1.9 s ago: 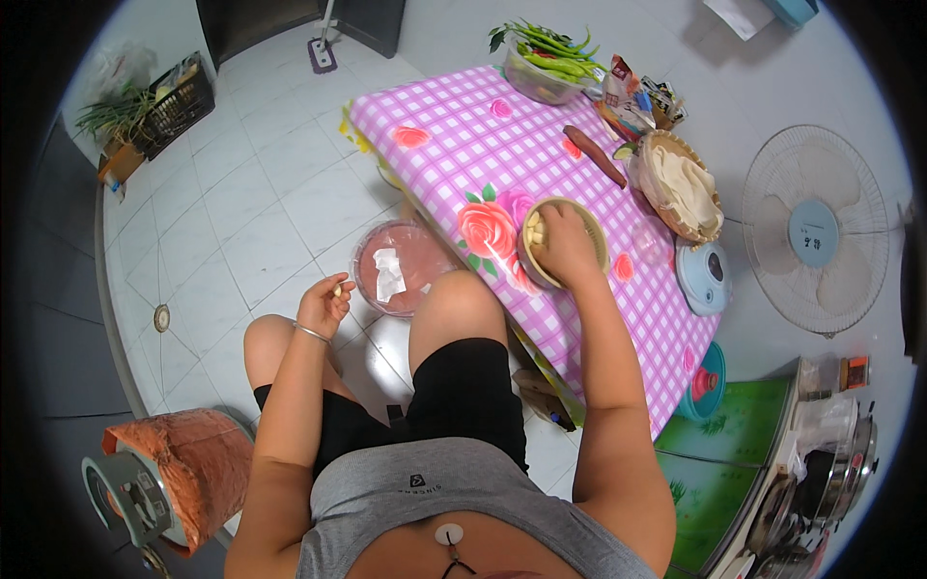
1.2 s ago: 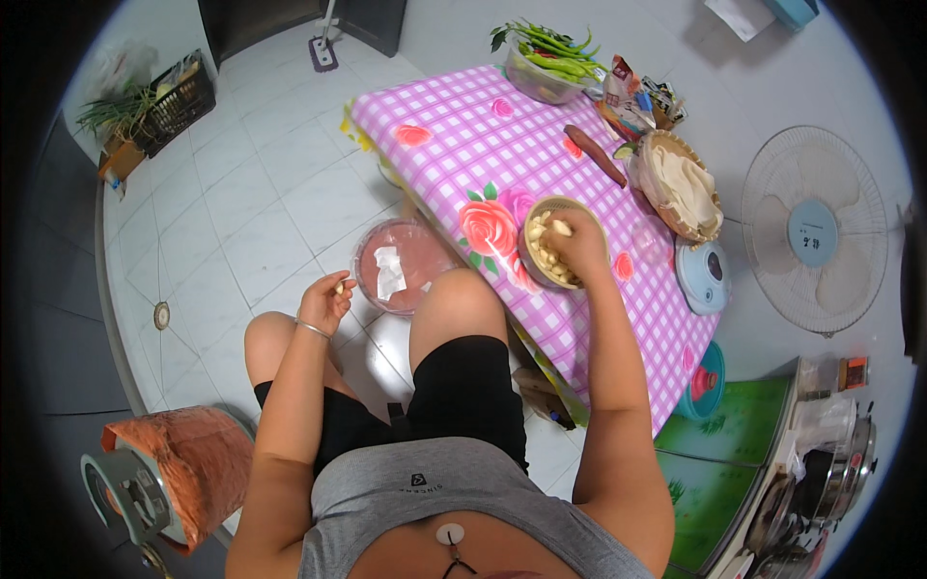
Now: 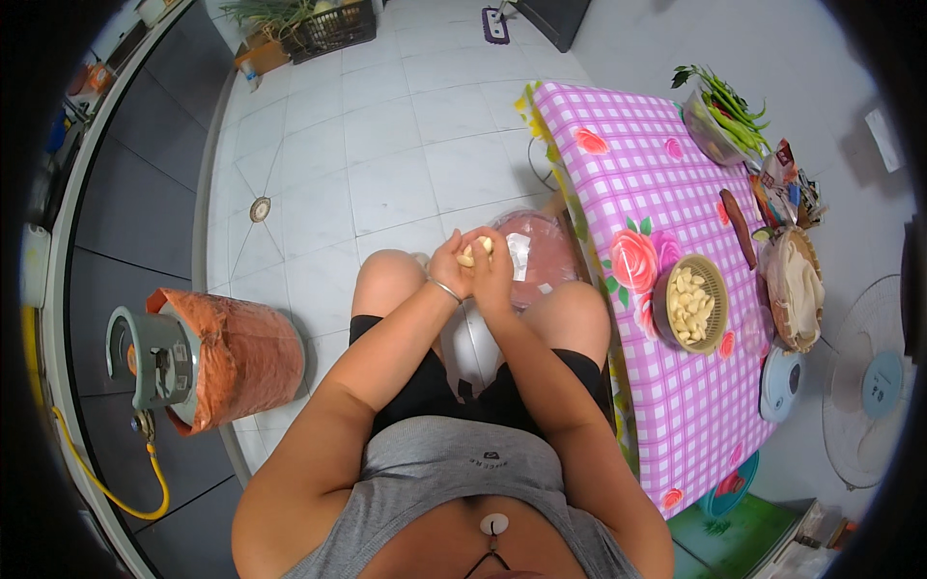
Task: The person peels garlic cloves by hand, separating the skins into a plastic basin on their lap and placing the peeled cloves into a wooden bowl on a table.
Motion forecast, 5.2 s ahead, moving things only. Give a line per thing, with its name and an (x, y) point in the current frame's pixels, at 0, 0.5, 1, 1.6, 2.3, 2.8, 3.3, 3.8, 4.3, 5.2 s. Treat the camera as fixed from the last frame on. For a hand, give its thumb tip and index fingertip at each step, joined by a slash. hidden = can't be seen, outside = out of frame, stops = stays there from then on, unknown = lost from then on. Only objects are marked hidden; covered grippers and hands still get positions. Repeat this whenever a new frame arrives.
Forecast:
left hand: (458, 230)/(485, 229) (463, 228)/(476, 231) (463, 232)/(478, 234) (449, 230)/(472, 233) (448, 225)/(473, 225) (450, 224)/(479, 225) (441, 221)/(473, 219) stops
right hand: (478, 242)/(482, 232) (505, 235)/(488, 222) (511, 233)/(493, 224) (485, 246)/(483, 239) (494, 244)/(496, 240) (489, 247)/(488, 239) (471, 256)/(473, 250) (458, 265)/(459, 250) (462, 262)/(464, 250) (471, 251)/(474, 242)

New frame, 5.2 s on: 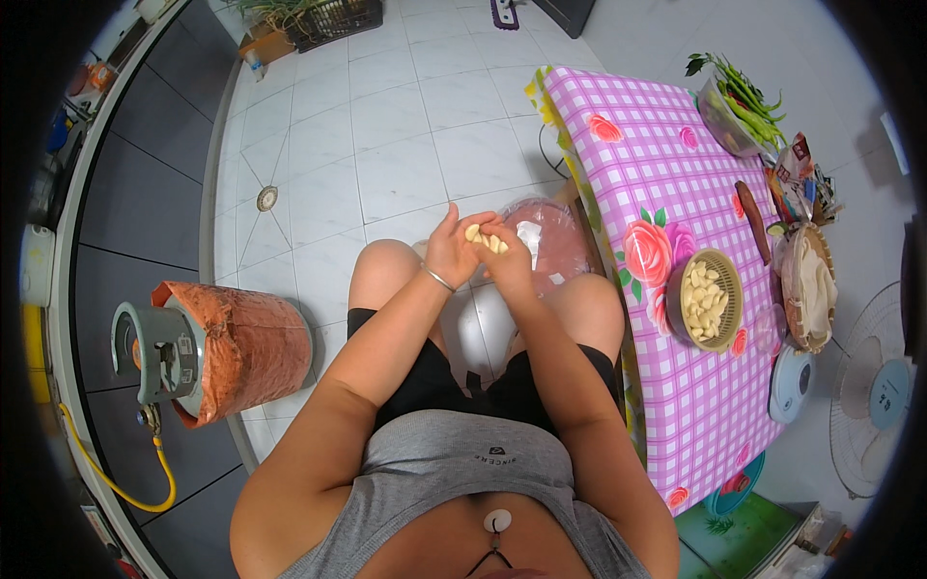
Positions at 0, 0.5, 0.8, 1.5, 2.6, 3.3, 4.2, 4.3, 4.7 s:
handful of garlic cloves: (485, 239) (497, 239) (497, 238) (508, 232) (516, 231) (733, 295) hidden hidden hidden
left hand: (448, 204)/(493, 214) (454, 203)/(506, 217) (460, 206)/(505, 214) (470, 219)/(487, 204) (433, 194)/(487, 203) (469, 213)/(485, 224) (468, 221)/(482, 229) stops
right hand: (480, 240)/(483, 231) (483, 240)/(489, 233) (481, 242)/(488, 232) (498, 236)/(501, 219) (508, 234)/(512, 224) (725, 295)/(734, 287) (682, 303)/(692, 276) stops

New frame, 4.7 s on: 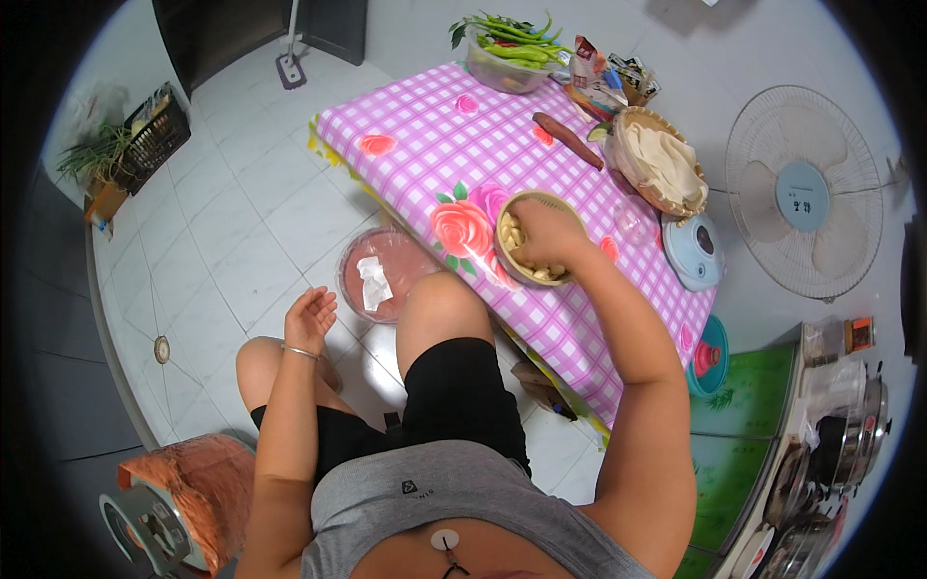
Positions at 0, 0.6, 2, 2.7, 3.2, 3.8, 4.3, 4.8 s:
handful of garlic cloves: hidden hidden hidden (506, 233) (516, 222) (555, 218) (514, 218) (331, 294)
right hand: (516, 252)/(518, 222) (507, 241)/(512, 219) (508, 235)/(505, 219) (505, 248)/(504, 230) (512, 237)/(511, 225) (566, 210)/(552, 202) (524, 198)/(512, 194) (329, 271)/(326, 268)

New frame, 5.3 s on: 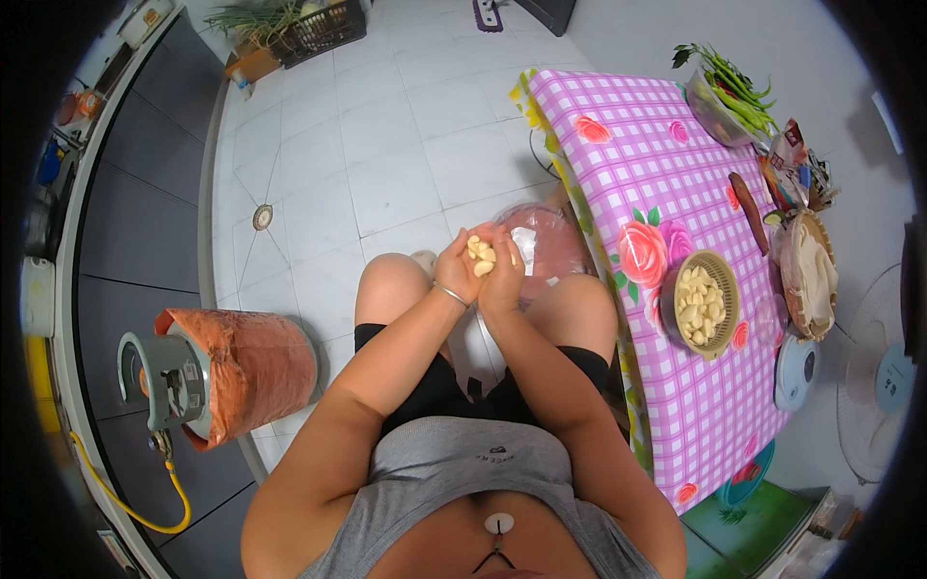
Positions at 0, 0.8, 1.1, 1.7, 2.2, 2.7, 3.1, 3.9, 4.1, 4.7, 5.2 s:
handful of garlic cloves: (481, 255) (458, 243) (465, 251) (477, 266) (476, 265) (477, 268) (475, 263) (466, 257) (459, 249) stops
left hand: (463, 229)/(489, 224) (442, 224)/(465, 216) (451, 224)/(478, 226) (463, 223)/(497, 249) (456, 221)/(495, 248) (462, 223)/(492, 252) (454, 218)/(496, 241) (431, 215)/(486, 231) (423, 218)/(474, 221) (433, 216)/(475, 211) (447, 218)/(475, 212)
right hand: (500, 236)/(483, 238) (499, 239)/(494, 233) (503, 238)/(501, 232) (492, 253)/(491, 247) (511, 235)/(506, 236) (482, 250)/(482, 252) (491, 252)/(487, 244) (504, 239)/(500, 238) (491, 244)/(491, 243) (470, 257)/(471, 245) (512, 233)/(506, 236)

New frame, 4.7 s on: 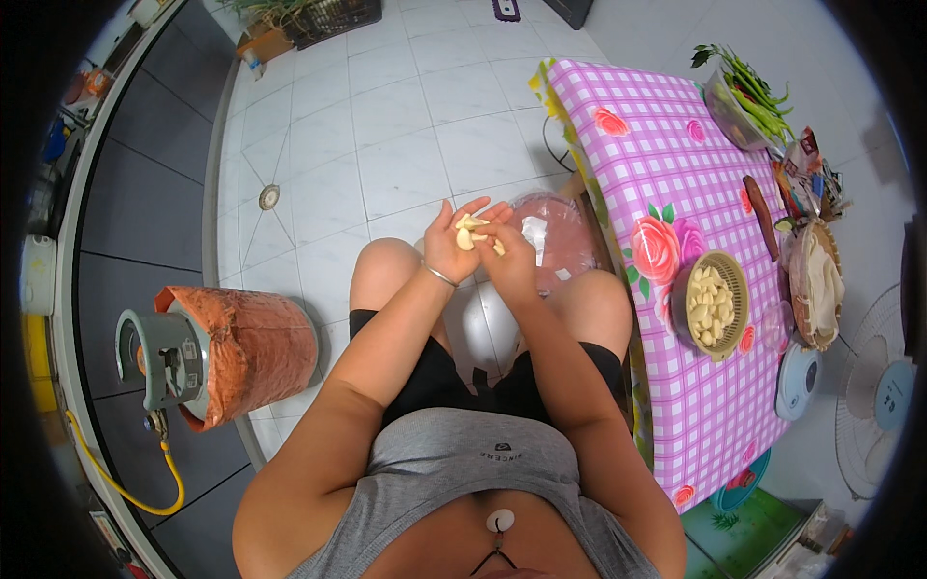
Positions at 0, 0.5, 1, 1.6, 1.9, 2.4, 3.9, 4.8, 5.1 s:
handful of garlic cloves: (468, 232) (470, 230) (472, 234) (470, 232) (470, 236) (475, 237) (498, 239) (552, 239) (735, 285)
left hand: (446, 201)/(488, 197) (460, 203)/(489, 198) (470, 212)/(491, 202) (466, 209)/(488, 201) (468, 209)/(494, 205) (453, 199)/(501, 208) (443, 194)/(500, 206) (452, 191)/(500, 205) (451, 199)/(485, 216)
right hand: (482, 244)/(484, 231) (525, 221)/(520, 225) (495, 231)/(500, 232) (503, 231)/(504, 228) (481, 235)/(484, 225) (497, 234)/(496, 229) (505, 226)/(504, 228) (543, 227)/(546, 214) (724, 261)/(729, 253)

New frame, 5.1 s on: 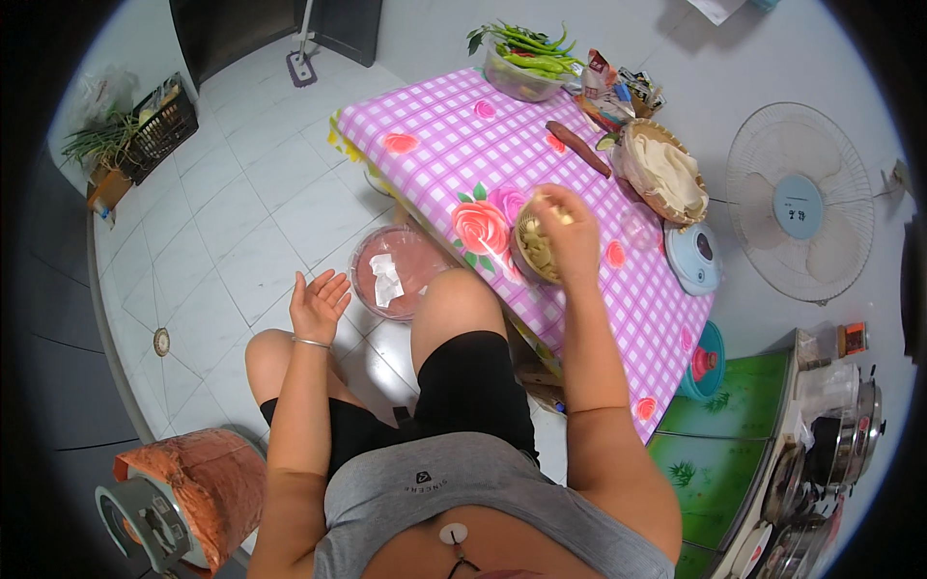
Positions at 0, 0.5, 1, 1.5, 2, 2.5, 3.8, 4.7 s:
left hand: (297, 273)/(332, 273) (310, 278)/(334, 283) (305, 285)/(328, 292) (304, 286)/(327, 293) (303, 287)/(327, 294) (304, 288)/(328, 294) stops
right hand: (536, 202)/(540, 193) (591, 204)/(582, 200) (826, 477)/(770, 454) (791, 520)/(757, 503) (794, 531)/(761, 485) (800, 525)/(765, 491) (770, 521)/(742, 494) (581, 260)/(570, 242)

